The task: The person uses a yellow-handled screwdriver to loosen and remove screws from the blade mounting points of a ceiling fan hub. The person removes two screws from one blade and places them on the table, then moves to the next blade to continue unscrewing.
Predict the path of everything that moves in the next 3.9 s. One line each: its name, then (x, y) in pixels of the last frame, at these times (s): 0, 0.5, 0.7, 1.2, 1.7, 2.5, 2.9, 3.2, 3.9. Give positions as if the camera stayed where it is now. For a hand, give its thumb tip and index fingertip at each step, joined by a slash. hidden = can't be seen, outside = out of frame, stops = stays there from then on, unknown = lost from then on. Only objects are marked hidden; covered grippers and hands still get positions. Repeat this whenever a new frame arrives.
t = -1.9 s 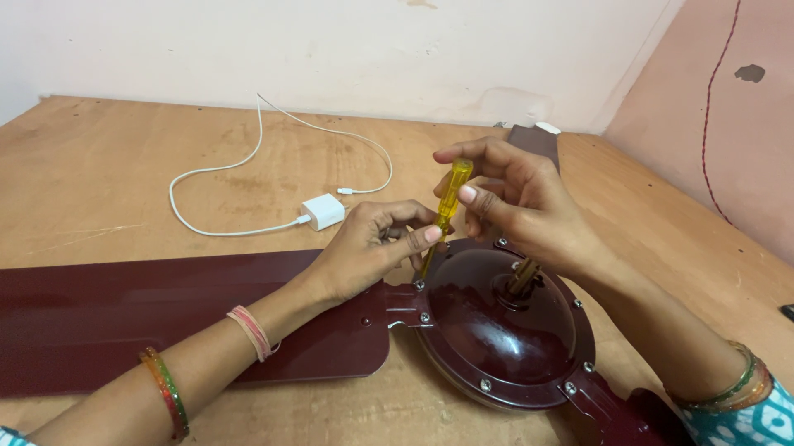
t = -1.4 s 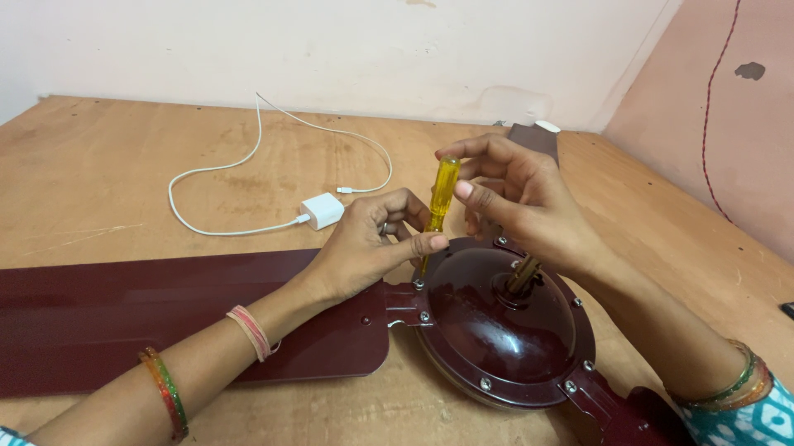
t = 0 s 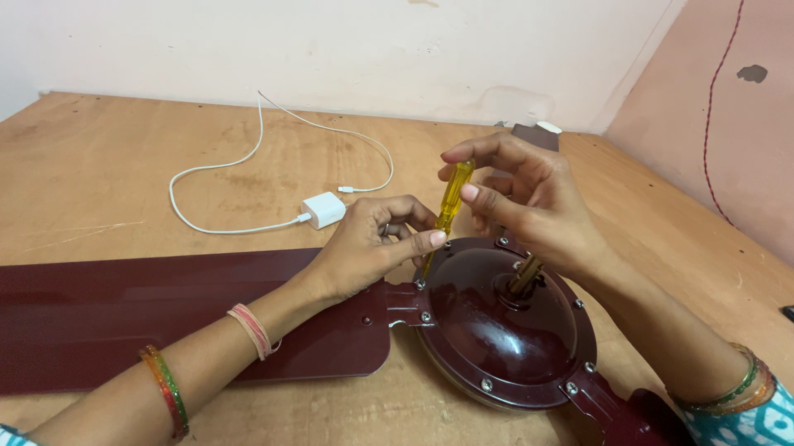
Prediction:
left hand: (441, 238)/(439, 236) (442, 240)/(433, 237) (444, 242)/(432, 239) (441, 232)/(434, 224) (444, 237)/(447, 235) (447, 247)/(422, 235) (447, 247)/(422, 237) (447, 242)/(440, 233) (445, 244)/(433, 243)
right hand: (464, 190)/(450, 160) (457, 193)/(449, 149) (455, 195)/(450, 157) (469, 184)/(455, 152) (472, 172)/(451, 151) (457, 193)/(449, 169) (459, 201)/(447, 157) (464, 195)/(454, 162) (462, 193)/(446, 155)

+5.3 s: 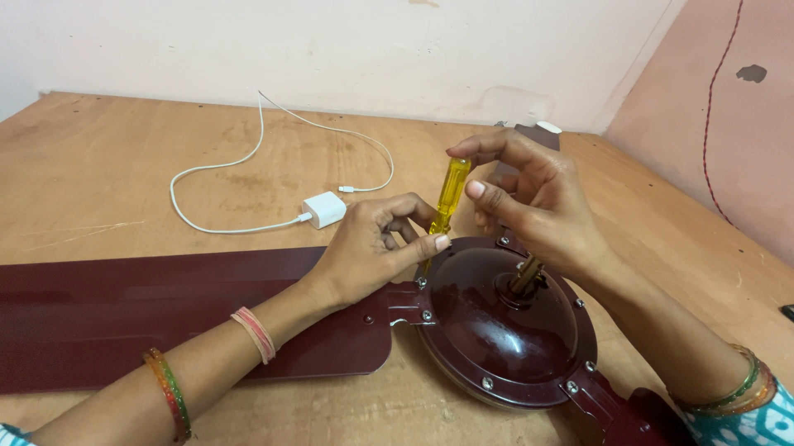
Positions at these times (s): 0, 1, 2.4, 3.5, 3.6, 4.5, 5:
yellow-handled screwdriver: (445, 211) (445, 213) (452, 213) (446, 212) (445, 212) (431, 210) (407, 209)
left hand: (443, 243)/(430, 239) (452, 246)/(428, 235) (440, 239)/(444, 235) (449, 244)/(433, 229) (444, 240)/(438, 235) (454, 248)/(424, 235) (436, 214)/(435, 227)

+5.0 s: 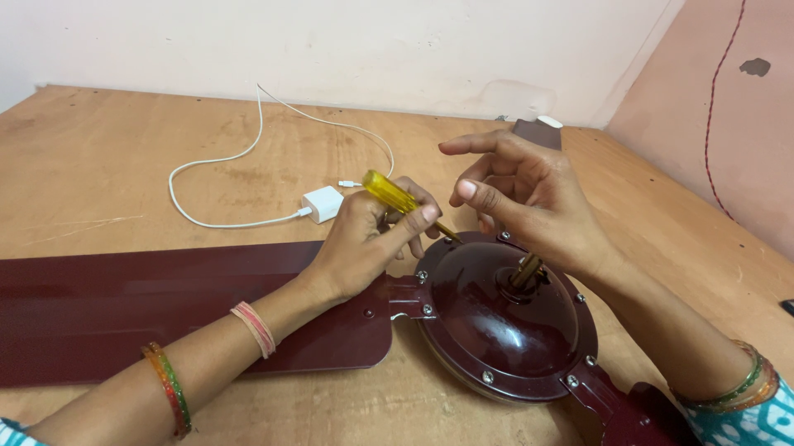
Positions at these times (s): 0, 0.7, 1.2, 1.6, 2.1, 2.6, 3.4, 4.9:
yellow-handled screwdriver: (406, 203) (395, 192) (411, 199) (406, 198) (415, 197) (418, 197) (425, 201) (446, 204)
left hand: (435, 209)/(434, 221) (420, 193)/(417, 222) (435, 206)/(429, 223) (424, 197)/(431, 215) (439, 210)/(436, 217) (436, 209)/(441, 229) (449, 230)/(444, 236) (449, 231)/(430, 238)
right hand: (460, 189)/(448, 149) (458, 194)/(445, 158) (455, 201)/(442, 170) (455, 201)/(442, 173) (454, 201)/(440, 176) (454, 202)/(440, 177) (456, 201)/(443, 143) (461, 190)/(447, 140)

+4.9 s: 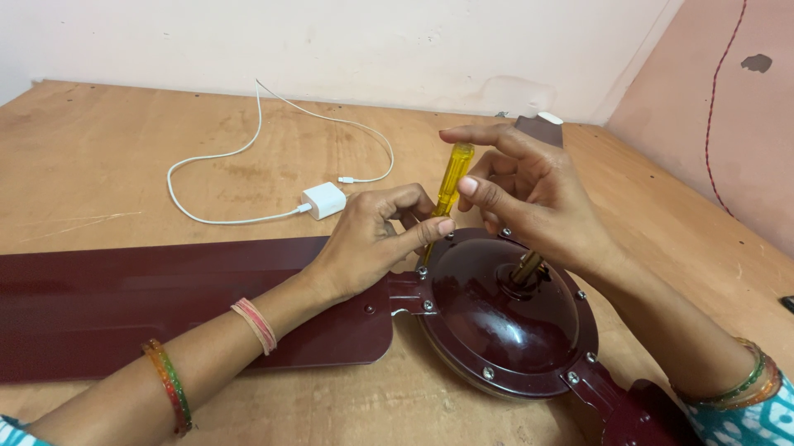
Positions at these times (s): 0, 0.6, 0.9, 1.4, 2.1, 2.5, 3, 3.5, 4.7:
left hand: (450, 226)/(430, 234) (452, 238)/(418, 237) (450, 224)/(439, 233) (447, 222)/(447, 238) (453, 227)/(454, 223) (451, 225)/(449, 222) (456, 225)/(440, 222) (452, 244)/(423, 232) (441, 223)/(425, 213)
right hand: (462, 185)/(447, 135) (462, 195)/(446, 139) (471, 173)/(453, 171) (491, 144)/(472, 156) (479, 158)/(462, 153) (476, 158)/(458, 152) (467, 171)/(456, 140) (468, 175)/(464, 138) (459, 187)/(463, 136)

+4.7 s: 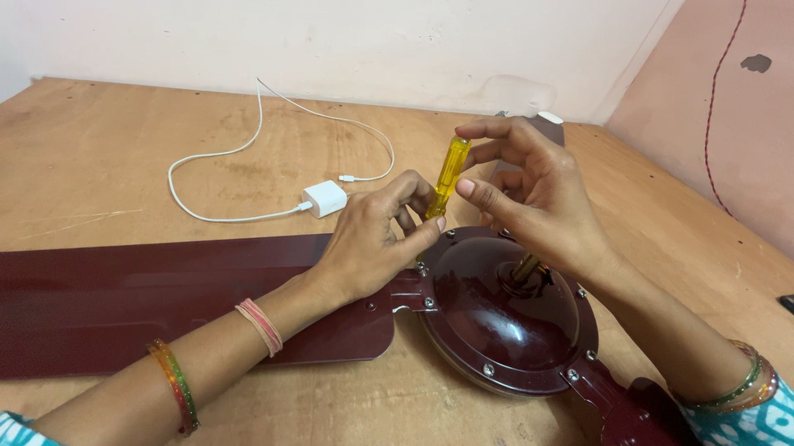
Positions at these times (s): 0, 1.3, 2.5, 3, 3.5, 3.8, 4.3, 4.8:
yellow-handled screwdriver: (443, 196) (445, 195) (467, 193) (483, 200) (477, 206) (474, 207) stops
small silver screw: (421, 266) (421, 266) (421, 266) (424, 271) (424, 269) (424, 269) (442, 276) hidden
left hand: (442, 222)/(426, 212) (442, 227)/(440, 203) (449, 238)/(452, 205) (421, 262)/(431, 244) (413, 274)/(429, 262) (418, 270)/(424, 262) (436, 279)/(441, 268) (437, 389)/(443, 390)
right hand: (460, 186)/(464, 135) (465, 180)/(467, 133) (486, 160)/(486, 125) (485, 164)/(482, 136) (483, 171)/(480, 142) stops

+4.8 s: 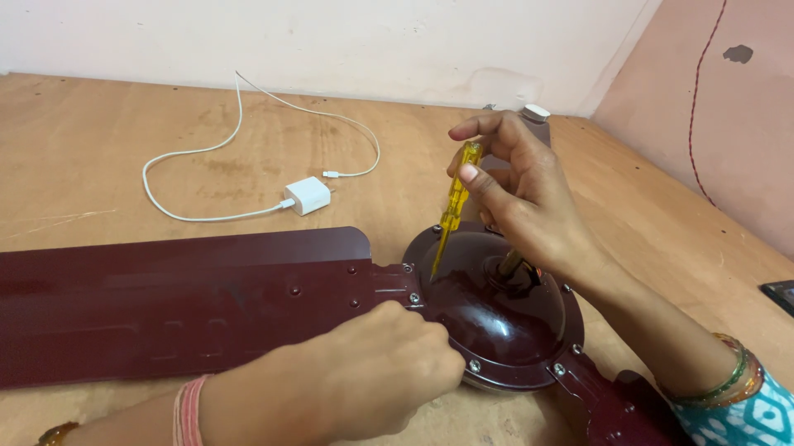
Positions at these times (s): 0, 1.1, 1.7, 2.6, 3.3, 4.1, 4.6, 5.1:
yellow-handled screwdriver: (455, 203) (454, 202) (442, 215) (439, 218) (440, 218) (442, 218) (437, 216) (434, 214)
left hand: (422, 387)/(427, 387) (438, 238)/(431, 228) (436, 248)/(427, 258) (436, 237)/(429, 253) (439, 243)/(430, 246) (435, 236)/(443, 240) (438, 241)/(426, 243) (439, 245)/(416, 239)
right hand: (461, 168)/(459, 136) (463, 165)/(462, 137) (457, 170)/(451, 149) (453, 176)/(451, 155) (451, 181)/(451, 154) (453, 188)/(444, 162) (448, 186)/(448, 155) (448, 189)/(441, 148)

